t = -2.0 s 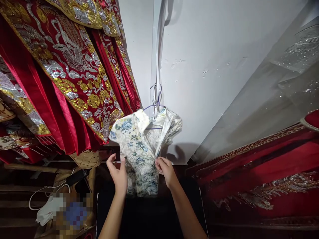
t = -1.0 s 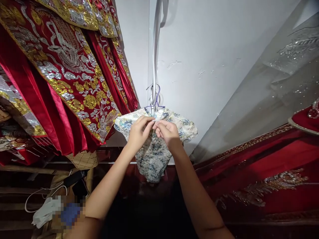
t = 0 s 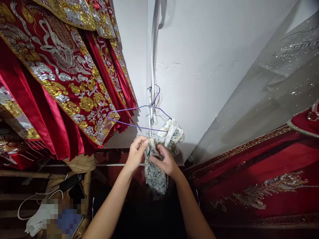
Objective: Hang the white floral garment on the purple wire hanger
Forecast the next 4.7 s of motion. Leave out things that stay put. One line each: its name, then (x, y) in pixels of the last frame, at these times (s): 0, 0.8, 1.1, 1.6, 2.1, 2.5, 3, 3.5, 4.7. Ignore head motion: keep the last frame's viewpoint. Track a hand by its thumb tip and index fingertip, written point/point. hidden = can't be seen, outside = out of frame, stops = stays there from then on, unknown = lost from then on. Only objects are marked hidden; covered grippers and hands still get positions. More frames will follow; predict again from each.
white floral garment: (159, 158) (160, 181) (165, 177) (157, 169) (149, 160) (148, 158) (160, 154) (160, 152) (142, 160)
purple wire hanger: (145, 116) (145, 116) (145, 116) (145, 116) (145, 116) (145, 116) (145, 116) (145, 116) (136, 120)
left hand: (147, 142)/(148, 144) (164, 174)/(170, 164) (157, 168)/(160, 169) (138, 161)/(133, 170) (122, 151)/(124, 150) (130, 130)/(133, 130) (127, 115)/(130, 116) (128, 120)/(130, 122) (135, 106)/(133, 103)
right hand: (151, 159)/(152, 152) (161, 201)/(168, 198) (175, 170)/(172, 169) (163, 131)/(160, 124) (168, 135)/(166, 132) (166, 141)/(165, 138) (191, 128)/(190, 127) unknown

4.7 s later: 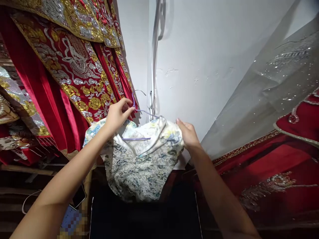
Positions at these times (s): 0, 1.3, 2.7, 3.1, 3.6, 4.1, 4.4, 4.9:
white floral garment: (141, 158) (142, 145) (147, 142) (147, 146) (152, 171) (144, 169) (142, 165) (142, 153)
purple wire hanger: (136, 121) (150, 118) stops
left hand: (135, 109)/(134, 105) (138, 154)/(139, 153) (133, 116)/(135, 117) (123, 147)/(124, 149) (150, 148)/(153, 146) (134, 165)/(127, 171) (126, 157)/(121, 155) (124, 131)/(128, 129)
right hand: (176, 120)/(174, 129) (146, 155)/(147, 165) (150, 134)/(148, 140) (149, 155)/(149, 164) (147, 160)/(145, 156) (156, 137)/(152, 132) (166, 141)/(160, 136) (159, 142)/(156, 140)

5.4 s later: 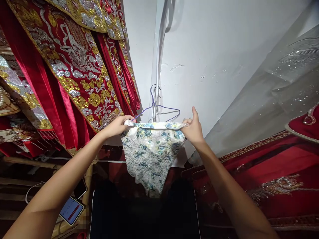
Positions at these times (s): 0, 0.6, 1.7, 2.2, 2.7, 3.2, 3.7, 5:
white floral garment: (152, 153) (154, 153) (156, 148) (158, 149) (156, 148) (153, 148) (138, 160) (158, 142)
purple wire hanger: (156, 113) (156, 113) (156, 113) (156, 113) (156, 113) (134, 110) (136, 136) (158, 116)
left hand: (130, 128)/(135, 125) (136, 129)/(133, 130) (120, 128)/(113, 135) (137, 140)/(130, 148) (138, 140)/(131, 146) (134, 113)/(137, 113) (131, 137)/(132, 139) (143, 139)/(140, 142)
right hand: (177, 127)/(192, 109) (179, 121)/(186, 105) (192, 122)/(189, 121) (191, 119)/(186, 121) unknown

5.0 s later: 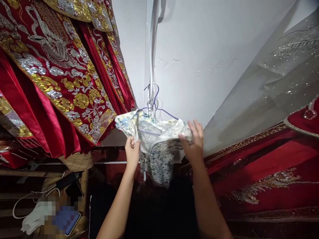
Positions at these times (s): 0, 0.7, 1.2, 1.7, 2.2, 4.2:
white floral garment: (156, 143) (141, 143) (145, 144) (152, 144) (153, 145) (149, 163)
left hand: (139, 140)/(136, 144) (140, 156)/(137, 159) (147, 158)/(144, 163) (150, 168)/(150, 166) (156, 165)/(156, 168) (137, 162)/(131, 166)
right hand: (180, 135)/(185, 125) (147, 156)/(148, 161) (149, 156)/(148, 164) (149, 166)/(151, 172) (157, 119)/(157, 123) (153, 129)/(149, 124)

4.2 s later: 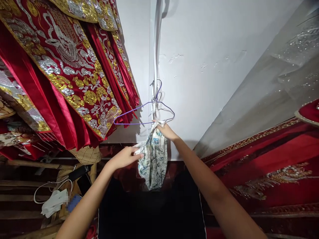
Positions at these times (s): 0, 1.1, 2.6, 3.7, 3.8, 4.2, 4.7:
white floral garment: (154, 158) (151, 151) (164, 139) (162, 144) (153, 151) (138, 156) (157, 147)
purple wire hanger: (149, 112) (149, 112) (149, 112) (149, 112) (151, 110) (135, 126) (147, 107)
left hand: (143, 156)/(137, 160) (120, 128)/(121, 119) (124, 112)/(127, 111) (150, 111)/(152, 105) (154, 118)/(155, 113) (134, 124)/(136, 126) (145, 99)/(147, 101)
right hand: (158, 125)/(154, 121) (172, 141)/(167, 137) (214, 120)/(207, 124) (199, 154)/(193, 141) (158, 194)/(156, 163) (191, 151)/(184, 146) (188, 158)/(179, 157)

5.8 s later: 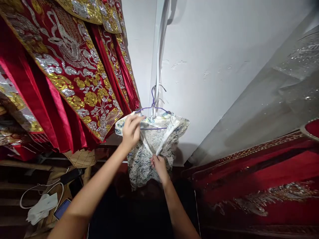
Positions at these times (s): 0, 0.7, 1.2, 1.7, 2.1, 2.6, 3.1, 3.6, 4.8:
white floral garment: (151, 147) (155, 146) (155, 149) (151, 145) (150, 142) (163, 168) (150, 164) (147, 159) (154, 155)
left hand: (140, 127)/(145, 121) (153, 168)/(154, 170) (152, 137)/(150, 126) (144, 116)/(146, 117) (117, 138)/(117, 141) (153, 149)/(154, 151) (141, 163)/(140, 167) (126, 139)/(130, 130) (130, 117)/(129, 120)
right hand: (153, 152)/(151, 161) (155, 143)/(154, 151) (157, 124)/(155, 130) (154, 132)/(153, 138) (156, 150)/(154, 157) (155, 163)/(151, 156) (160, 131)/(156, 123) (174, 144)/(170, 141) unknown

